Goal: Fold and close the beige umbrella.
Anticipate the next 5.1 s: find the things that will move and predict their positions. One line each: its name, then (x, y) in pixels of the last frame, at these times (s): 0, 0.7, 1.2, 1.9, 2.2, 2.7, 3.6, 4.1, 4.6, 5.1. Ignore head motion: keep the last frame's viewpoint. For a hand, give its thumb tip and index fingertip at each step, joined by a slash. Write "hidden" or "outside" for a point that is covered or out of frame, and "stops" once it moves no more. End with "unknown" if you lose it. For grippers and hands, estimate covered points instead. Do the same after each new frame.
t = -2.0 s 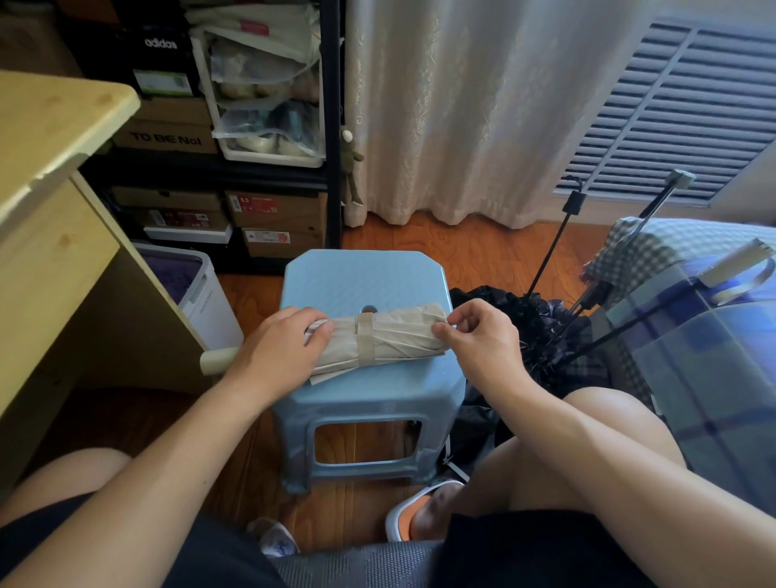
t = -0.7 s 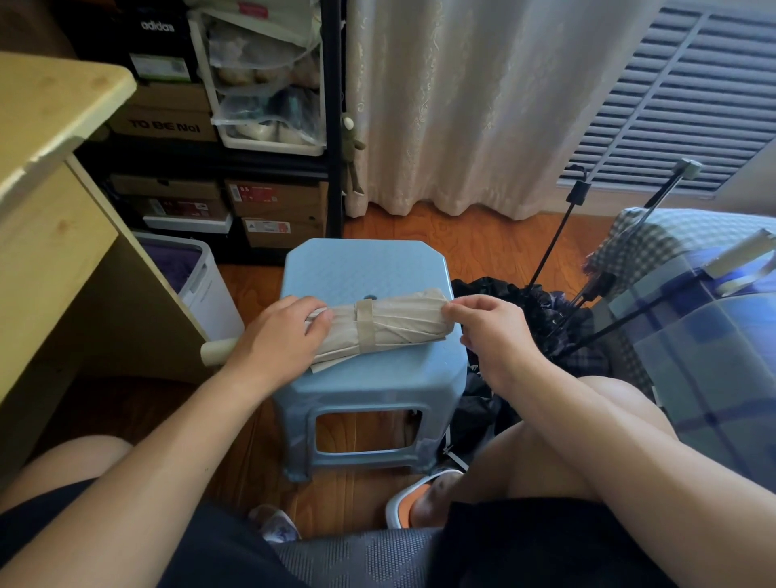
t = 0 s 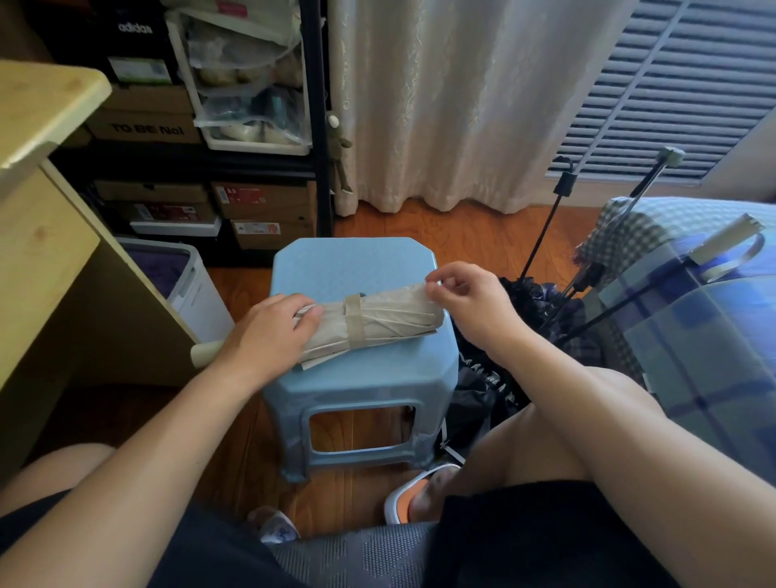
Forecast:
beige folding umbrella: (342, 325) (341, 305) (342, 306) (341, 308) (342, 308) (342, 308) (342, 309) (344, 290) (335, 306) (334, 326)
left hand: (314, 303)/(314, 306) (310, 305)/(321, 283) (313, 321)/(321, 294) (311, 324)/(322, 294) (313, 325)/(323, 294) (312, 325)/(322, 294) (312, 326)/(322, 294) (303, 270)/(313, 279) (293, 340)/(285, 309) (283, 334)/(283, 299)
right hand: (429, 279)/(427, 281) (449, 259)/(447, 265) (433, 283)/(435, 293) (439, 296)/(429, 290) (440, 297)/(428, 291) (433, 310)/(429, 300) (418, 285)/(422, 295) (411, 282)/(408, 256) (420, 253)/(414, 269) (392, 289)/(390, 288)

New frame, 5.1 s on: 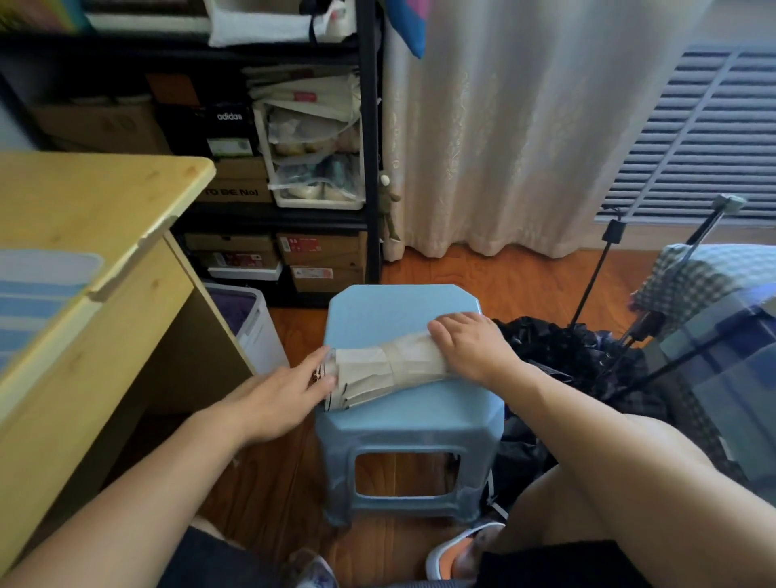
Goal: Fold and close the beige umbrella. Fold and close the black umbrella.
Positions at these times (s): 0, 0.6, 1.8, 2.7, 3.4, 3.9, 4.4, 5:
beige folding umbrella: (382, 369) (358, 69) outside outside stops
black umbrella with gray trim: (524, 446) (524, 446) (524, 446) (524, 446) (524, 446) (524, 446) (524, 446) (530, 461)
left hand: (336, 374)/(336, 341) (384, 98)/(395, 118) (186, 125)/(178, 110) (232, 60)/(235, 66) (485, 449)/(458, 417) (485, 381)/(467, 390) (474, 322)/(470, 317) (476, 321)/(466, 314)
right hand: (437, 334)/(434, 333) (383, 108)/(380, 162) (255, 2)/(261, 1) (319, 39)/(321, 12) (741, 513)/(735, 531) (719, 506)/(702, 507) (584, 376)/(590, 369) (591, 367)/(598, 366)

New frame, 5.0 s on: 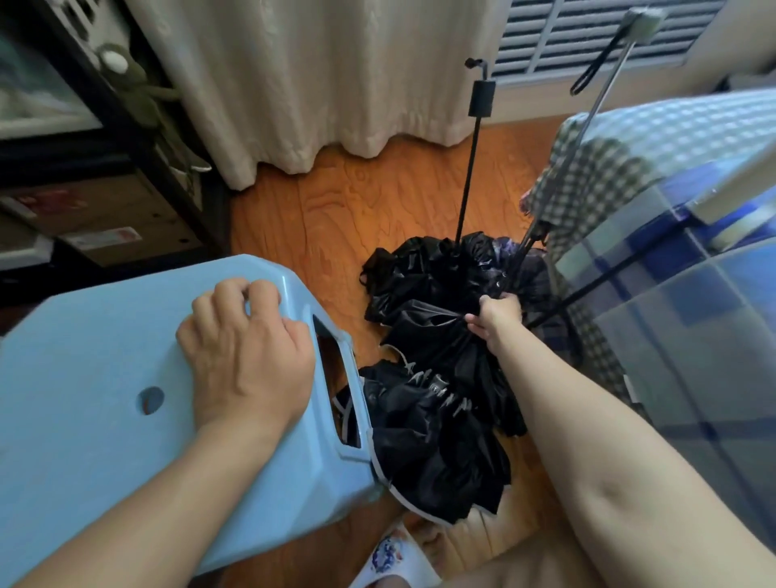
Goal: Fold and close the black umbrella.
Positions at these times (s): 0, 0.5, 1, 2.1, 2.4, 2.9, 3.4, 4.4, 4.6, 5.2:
black umbrella with gray trim: (430, 424) (434, 431) (434, 422) (459, 443) (558, 575) hidden outside outside (13, 510) (67, 496)
left hand: (275, 325)/(265, 310) (274, 326)/(265, 317) (275, 327)/(265, 317) (281, 330)/(270, 315) (191, 325)/(223, 299) unknown
right hand: (487, 302)/(496, 295) (503, 294)/(500, 293) (452, 290)/(453, 277) (529, 257)/(514, 291) unknown

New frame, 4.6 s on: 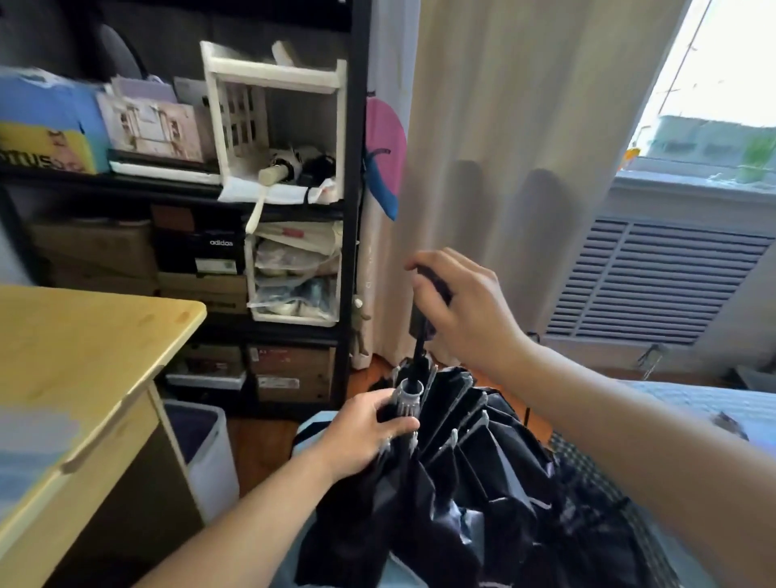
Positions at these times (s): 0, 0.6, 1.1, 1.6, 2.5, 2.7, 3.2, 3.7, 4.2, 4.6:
black umbrella with gray trim: (430, 473) (404, 491) (439, 498) (409, 401) (393, 487) (393, 495) (392, 494) (395, 505) stops
left hand: (415, 420)/(418, 408) (401, 423)/(404, 418) (441, 434)/(443, 419) (312, 341)/(323, 332) (317, 499)/(302, 525) (342, 569)/outside outside (344, 526)/(352, 534) (351, 526)/(349, 505) (345, 521)/(353, 517)
right hand: (417, 273)/(404, 264) (381, 346)/(370, 327) (439, 341)/(470, 368) (570, 324)/(559, 338) (497, 469)/(510, 479) (490, 508)/(487, 537) outside/(429, 550) (438, 553)/(449, 557) (432, 557)/(440, 567) (418, 550)/(430, 504)

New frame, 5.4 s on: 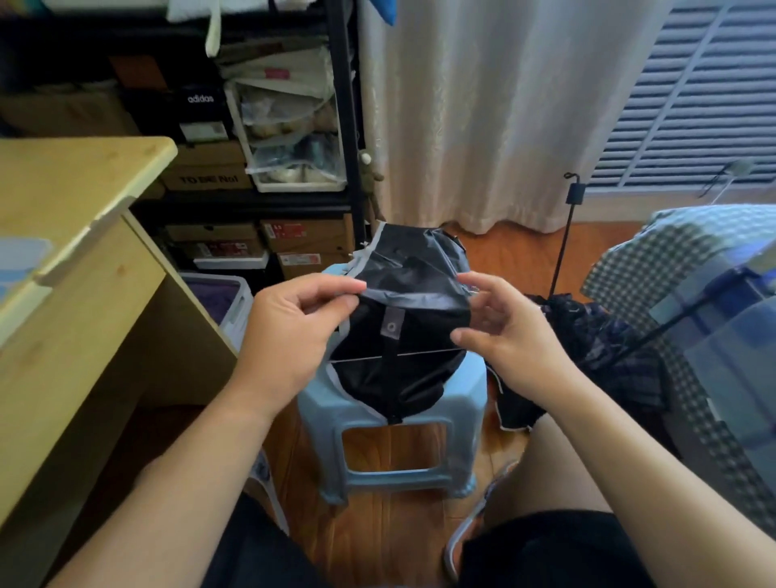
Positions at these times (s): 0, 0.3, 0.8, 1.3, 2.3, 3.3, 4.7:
black umbrella with gray trim: (404, 315) (405, 330) (404, 341) (395, 315) (403, 305) (403, 297) (395, 305)
left hand: (350, 296)/(362, 282) (348, 370)/(360, 358) (363, 415)/(374, 399) (350, 258)/(356, 246) (365, 258)/(368, 256) (365, 263)/(366, 260) (369, 257)/(369, 247)
right hand: (453, 334)/(455, 277) (456, 377)/(467, 318) (448, 384)/(459, 347) (442, 293)/(442, 298) (443, 313)/(453, 304) (447, 290)/(452, 266) (416, 267)/(427, 276)

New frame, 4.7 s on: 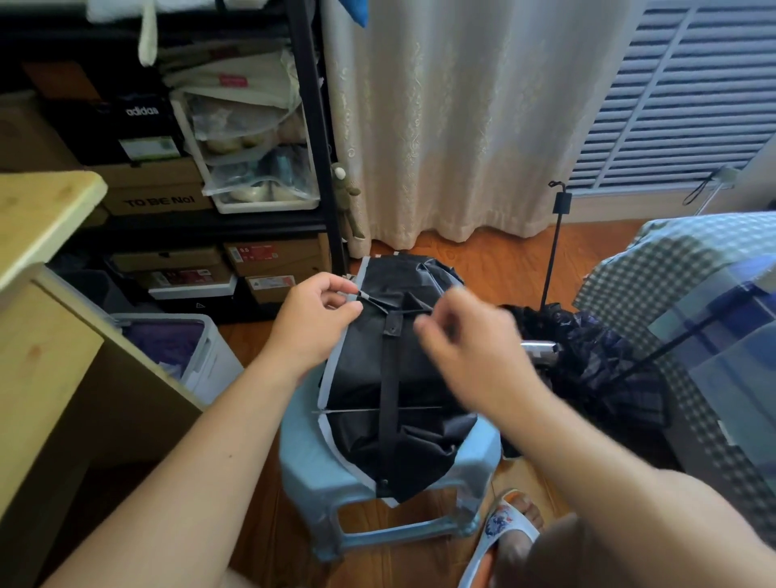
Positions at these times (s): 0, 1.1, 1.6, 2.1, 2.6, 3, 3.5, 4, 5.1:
black umbrella with gray trim: (394, 364) (405, 376) (405, 374) (393, 348) (393, 297) (395, 396) (400, 398) stops
left hand: (358, 302)/(357, 290) (336, 379)/(325, 410) (386, 497)/(384, 502) (311, 402)/(295, 427) (307, 338)/(285, 363) (321, 402)/(314, 427) (319, 391)/(306, 423) (329, 358)/(312, 396) (328, 337)/(346, 369)
right hand: (419, 321)/(432, 331) (474, 453)/(474, 443) (528, 376)/(519, 324) (539, 329)/(523, 350) (566, 279)/(548, 304) (524, 344)/(531, 378) (476, 400)/(462, 394) (459, 372)/(464, 389) (463, 361)/(462, 393)

